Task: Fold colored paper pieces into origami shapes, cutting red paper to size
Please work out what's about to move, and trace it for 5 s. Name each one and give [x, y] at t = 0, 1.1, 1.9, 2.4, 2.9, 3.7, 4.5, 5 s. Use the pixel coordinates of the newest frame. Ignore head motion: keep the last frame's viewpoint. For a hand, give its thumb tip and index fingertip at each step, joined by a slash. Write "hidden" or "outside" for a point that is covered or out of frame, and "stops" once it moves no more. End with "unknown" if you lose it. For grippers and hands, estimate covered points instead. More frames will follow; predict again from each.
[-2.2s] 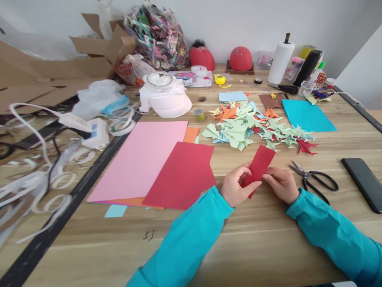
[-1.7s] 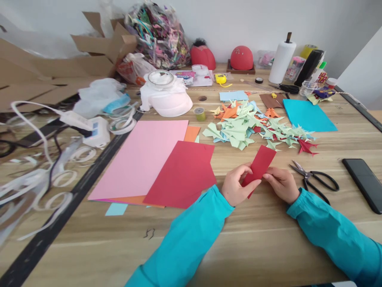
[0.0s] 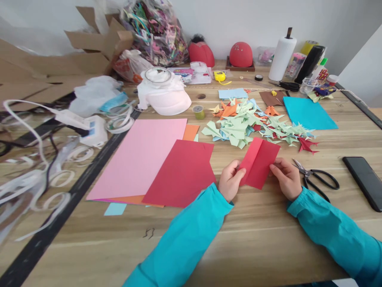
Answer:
small red paper piece: [258, 163] [261, 171] [261, 179] stops
left hand: [247, 168]/[246, 171] [252, 174]/[248, 163] [252, 167]/[255, 165] [252, 167]/[254, 158] stops
right hand: [270, 165]/[268, 163] [270, 161]/[272, 154] [270, 169]/[264, 159] [269, 167]/[257, 164] [267, 170]/[256, 166] stops

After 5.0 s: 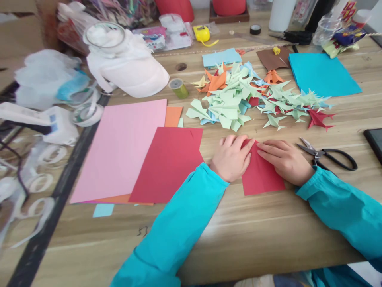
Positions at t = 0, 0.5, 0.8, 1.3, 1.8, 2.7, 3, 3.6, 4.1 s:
right hand: [268, 157]/[255, 154] [268, 156]/[255, 153] [268, 156]/[256, 153] [268, 157]/[255, 153] [268, 157]/[255, 154] [269, 156]/[255, 154] [269, 157]/[255, 154] [268, 157]/[255, 154] [258, 162]/[253, 149]

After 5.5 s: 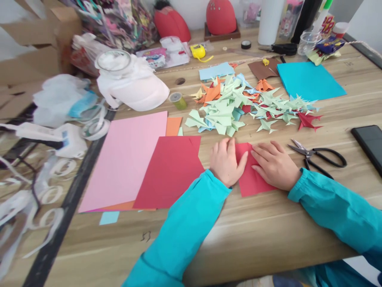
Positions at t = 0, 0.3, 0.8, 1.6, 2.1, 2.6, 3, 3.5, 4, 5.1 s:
left hand: [246, 152]/[235, 139] [245, 154]/[242, 143] [250, 162]/[252, 160] [248, 160]/[252, 158] [245, 160]/[252, 155] [244, 159]/[250, 153] stops
right hand: [253, 164]/[250, 152] [253, 164]/[248, 152] [258, 159]/[250, 150] [260, 158]/[249, 150] [256, 157]/[248, 149] [256, 151]/[256, 154] [256, 149]/[254, 148] stops

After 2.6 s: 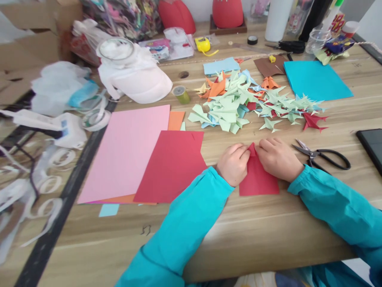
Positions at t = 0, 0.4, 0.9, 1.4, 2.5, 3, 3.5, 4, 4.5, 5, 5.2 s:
right hand: [259, 149]/[259, 153] [259, 148]/[257, 147] [261, 147]/[257, 146] [260, 147]/[257, 144] [260, 147]/[257, 145] [260, 148]/[256, 144] [261, 148]/[255, 144] stops

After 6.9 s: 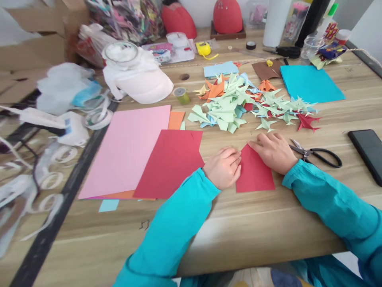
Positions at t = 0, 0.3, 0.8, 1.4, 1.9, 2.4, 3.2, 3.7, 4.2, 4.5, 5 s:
left hand: [241, 165]/[244, 160] [241, 168]/[242, 165] [241, 164]/[242, 162] [247, 157]/[250, 156] [245, 155]/[248, 151] [245, 155]/[248, 149] stops
right hand: [257, 147]/[249, 143] [256, 148]/[248, 144] [256, 148]/[247, 144] [254, 156]/[252, 146] [258, 144]/[257, 144] [258, 150]/[251, 149] [256, 152]/[252, 150] [253, 154]/[252, 149] [254, 153]/[253, 149] stops

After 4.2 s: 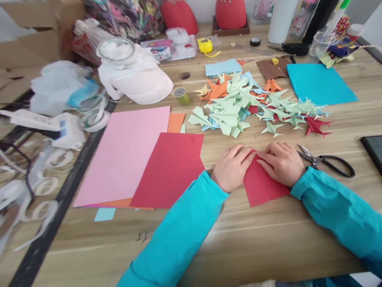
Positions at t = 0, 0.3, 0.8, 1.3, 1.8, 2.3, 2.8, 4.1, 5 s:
right hand: [259, 160]/[258, 154] [260, 157]/[259, 149] [259, 157]/[258, 150] [258, 158]/[254, 155] [257, 157]/[254, 154] [257, 157]/[254, 154] [257, 158]/[252, 150] [257, 157]/[248, 149] [257, 158]/[248, 150]

